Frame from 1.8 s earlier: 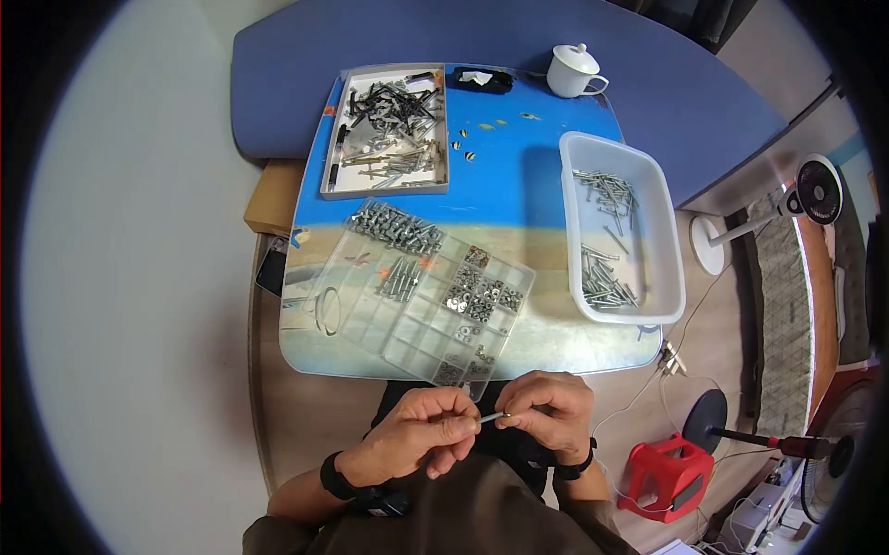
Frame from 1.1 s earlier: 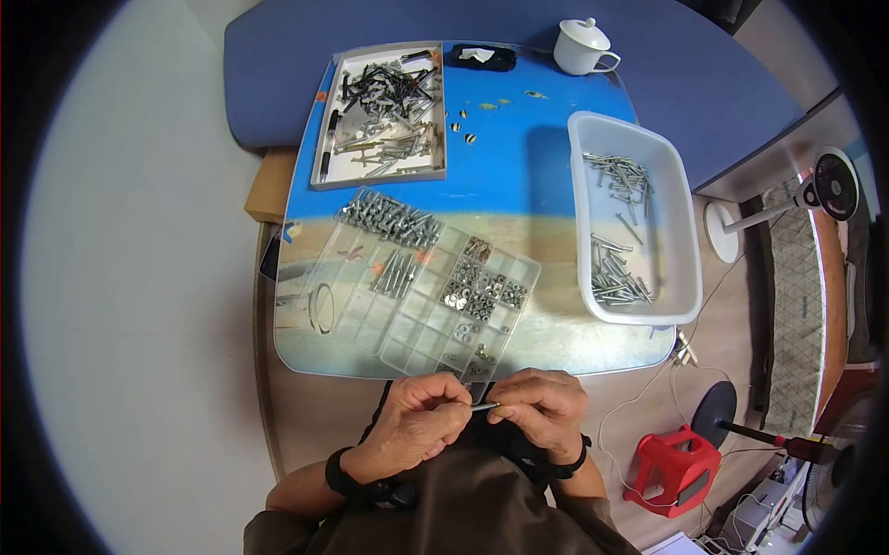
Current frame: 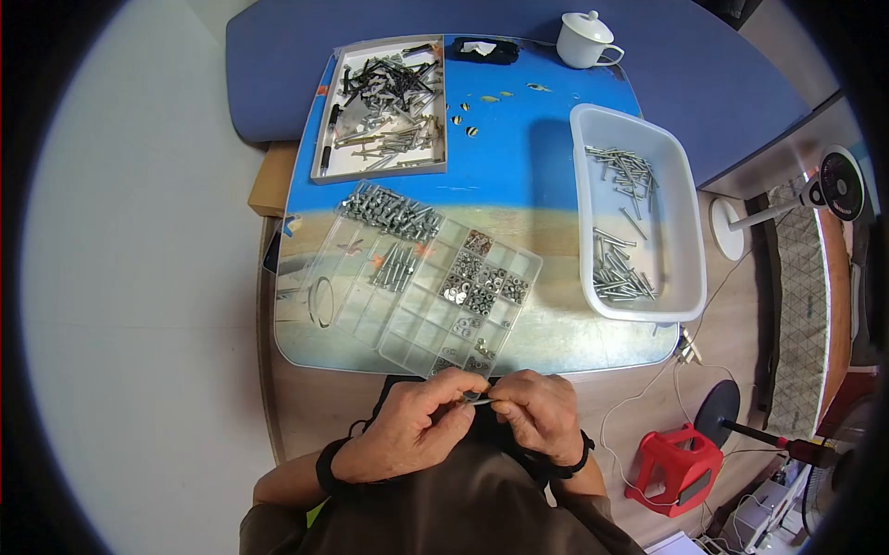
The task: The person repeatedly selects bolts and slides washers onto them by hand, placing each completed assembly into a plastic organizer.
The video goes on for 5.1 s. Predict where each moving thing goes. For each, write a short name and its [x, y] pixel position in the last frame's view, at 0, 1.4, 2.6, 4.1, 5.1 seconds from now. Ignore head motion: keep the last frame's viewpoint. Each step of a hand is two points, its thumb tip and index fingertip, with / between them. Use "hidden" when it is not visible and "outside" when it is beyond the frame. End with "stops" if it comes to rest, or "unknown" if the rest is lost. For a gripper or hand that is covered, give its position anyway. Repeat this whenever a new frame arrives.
long silver bolt: [479, 402] [478, 411] [485, 414] [481, 435] [455, 472]
small metal nut: [490, 400] [489, 411] hidden [490, 436] [457, 474]
left hand: [471, 410]/[479, 397] [469, 411]/[465, 419] [475, 413]/[469, 415] [462, 435]/[464, 436] [442, 498]/[439, 501]
right hand: [489, 404]/[494, 395] [481, 416]/[491, 411] [484, 424]/[495, 409] [491, 400]/[488, 387] [466, 482]/[453, 464]

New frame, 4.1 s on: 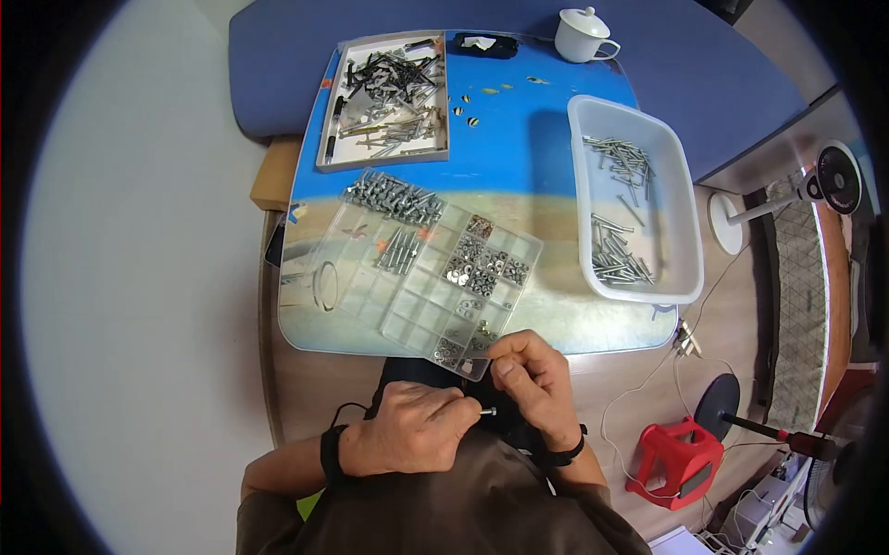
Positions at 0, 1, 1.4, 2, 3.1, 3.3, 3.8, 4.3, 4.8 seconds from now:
long silver bolt: [485, 412] [462, 446] [453, 458] [445, 410] [459, 432] [465, 431] [421, 334] [387, 248] [383, 249]
small metal nut: [493, 412] [460, 452] [448, 467] hidden hidden [457, 432] hidden hidden hidden
left hand: [466, 412]/[467, 411] [446, 479]/[443, 481] [435, 467]/[432, 468] [439, 417]/[431, 406] [448, 435]/[442, 431] [445, 436]/[442, 432] [369, 335]/[363, 335] [377, 242]/[367, 247] [372, 250]/[367, 251]
right hand: [494, 377]/[491, 365] [470, 461]/[457, 442] [460, 464]/[452, 439] [462, 411]/[464, 395] [473, 415]/[462, 387] [473, 400]/[466, 377] [474, 415]/[473, 411] [486, 394]/[483, 386] [496, 395]/[490, 387]

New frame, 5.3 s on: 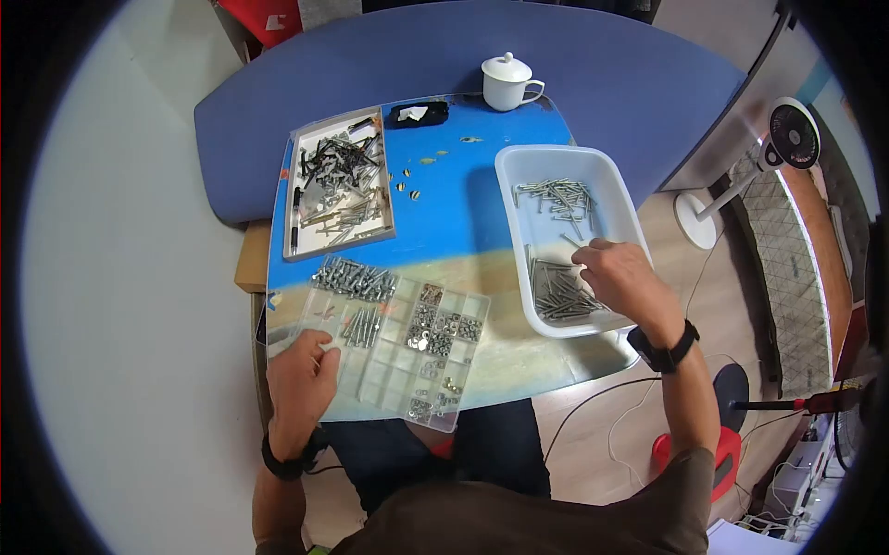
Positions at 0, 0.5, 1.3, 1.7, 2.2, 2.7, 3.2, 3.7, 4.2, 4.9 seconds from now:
long silver bolt: hidden hidden [448, 425] [418, 453] [376, 395] [371, 386] [369, 389] [371, 390] [369, 389] [405, 422]
left hand: [332, 352]/[325, 343] [323, 365]/[319, 354] [433, 457]/[425, 434] [416, 454]/[414, 452] [373, 398]/[363, 389] [365, 388]/[358, 383] [366, 391]/[356, 383] [368, 394]/[356, 385] [364, 395]/[355, 387] [397, 435]/[391, 429]
right hand: [588, 268]/[583, 259] [579, 262]/[576, 261] [495, 437]/[463, 421] [439, 458]/[423, 443] [453, 351]/[444, 340] [443, 348]/[438, 338] [421, 343]/[410, 328] [415, 340]/[407, 328] [401, 355]/[403, 354] [414, 421]/[419, 412]

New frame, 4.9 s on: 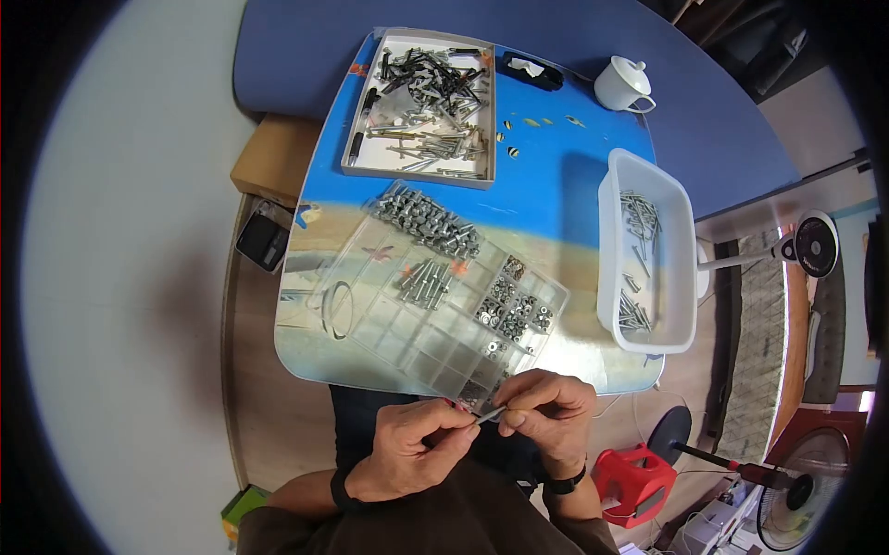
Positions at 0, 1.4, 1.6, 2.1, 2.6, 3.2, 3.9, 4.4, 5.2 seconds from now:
long silver bolt: [488, 416] [493, 418] [462, 399] [455, 384] [458, 384] [514, 414] [525, 449] [533, 444] [565, 436]
small metal nut: hidden hidden hidden hidden hidden [543, 393] [541, 442] [548, 441] [567, 444]
left hand: [474, 429]/[470, 423] [474, 422]/[472, 422] [454, 406]/[448, 405] [437, 392]/[443, 384] [439, 389]/[447, 385] [492, 428]/[496, 423] [511, 463]/[508, 459] [518, 453]/[518, 457] [541, 447]/[561, 438]
right hand: [506, 419]/[513, 409] [494, 432]/[487, 402] [528, 368]/[528, 337] [533, 351]/[525, 329] [526, 340]/[528, 328] [549, 392]/[550, 388] [544, 444]/[536, 432] [546, 448]/[549, 438] [586, 422]/[561, 443]

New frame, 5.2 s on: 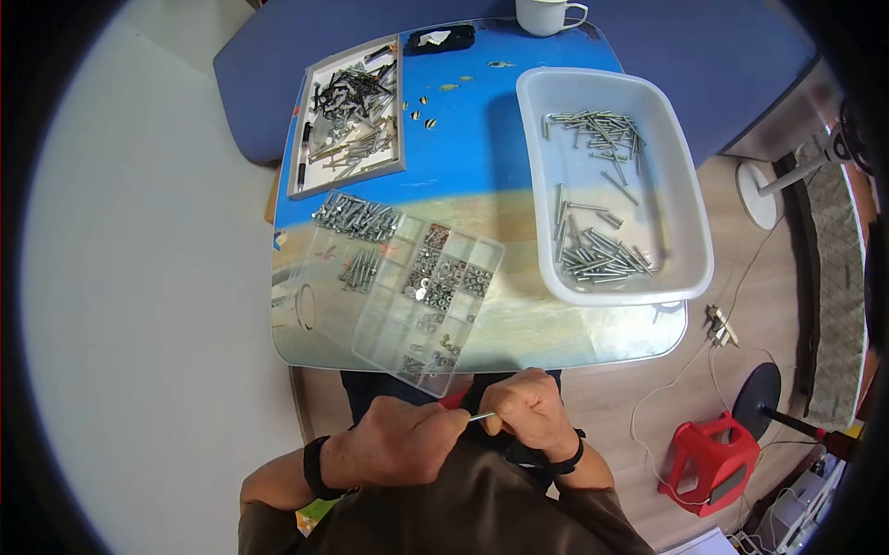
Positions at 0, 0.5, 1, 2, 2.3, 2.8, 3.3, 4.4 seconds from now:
long silver bolt: [479, 416] [485, 433] [465, 440] [410, 452] [418, 452] [420, 447] [417, 433] [349, 257]
small metal nut: [480, 427] [502, 431] [468, 441] [404, 455] [412, 455] [409, 449] [401, 435] hidden
left hand: [450, 426]/[463, 417] [462, 444]/[465, 443] [441, 452]/[446, 450] [387, 460]/[382, 461] [395, 458]/[390, 459] [395, 454]/[392, 454] [393, 440]/[386, 436] [332, 266]/[333, 262]
right hand: [495, 401]/[497, 426] [488, 405]/[486, 398] [476, 434]/[470, 406] [408, 440]/[401, 402] [425, 422]/[412, 398] [424, 423]/[413, 390] [418, 407]/[417, 377] [472, 403]/[469, 397]

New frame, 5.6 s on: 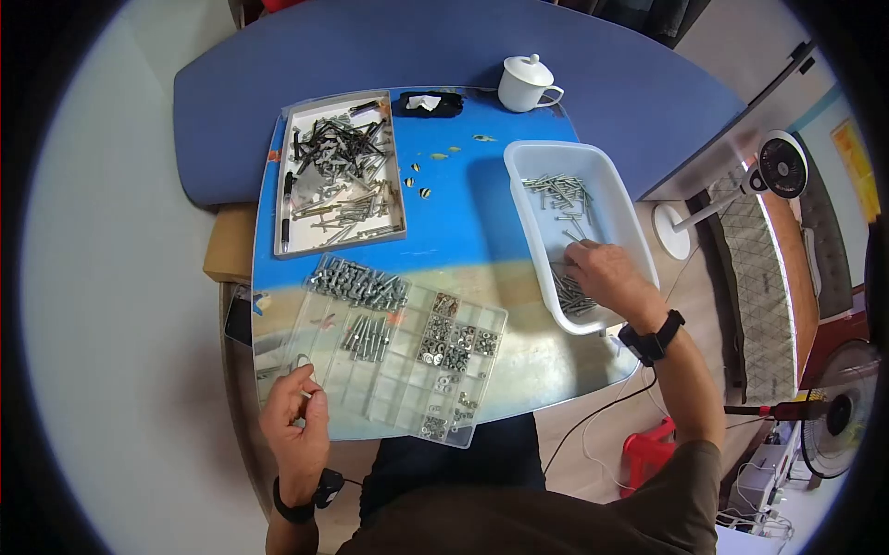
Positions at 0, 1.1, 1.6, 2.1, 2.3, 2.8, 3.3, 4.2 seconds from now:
long silver bolt: hidden [453, 450] [364, 414] [358, 412] [354, 412] stops
left hand: [319, 396]/[309, 370] [443, 458]/[443, 450] [359, 418]/[347, 411] [353, 415]/[341, 405] [350, 414]/[338, 404] stops
right hand: [574, 270]/[578, 268] [486, 458]/[466, 439] [466, 357]/[439, 337] [446, 353]/[434, 345] [443, 353]/[428, 346] [443, 355]/[430, 346] [445, 350]/[428, 344] [440, 337]/[443, 336]

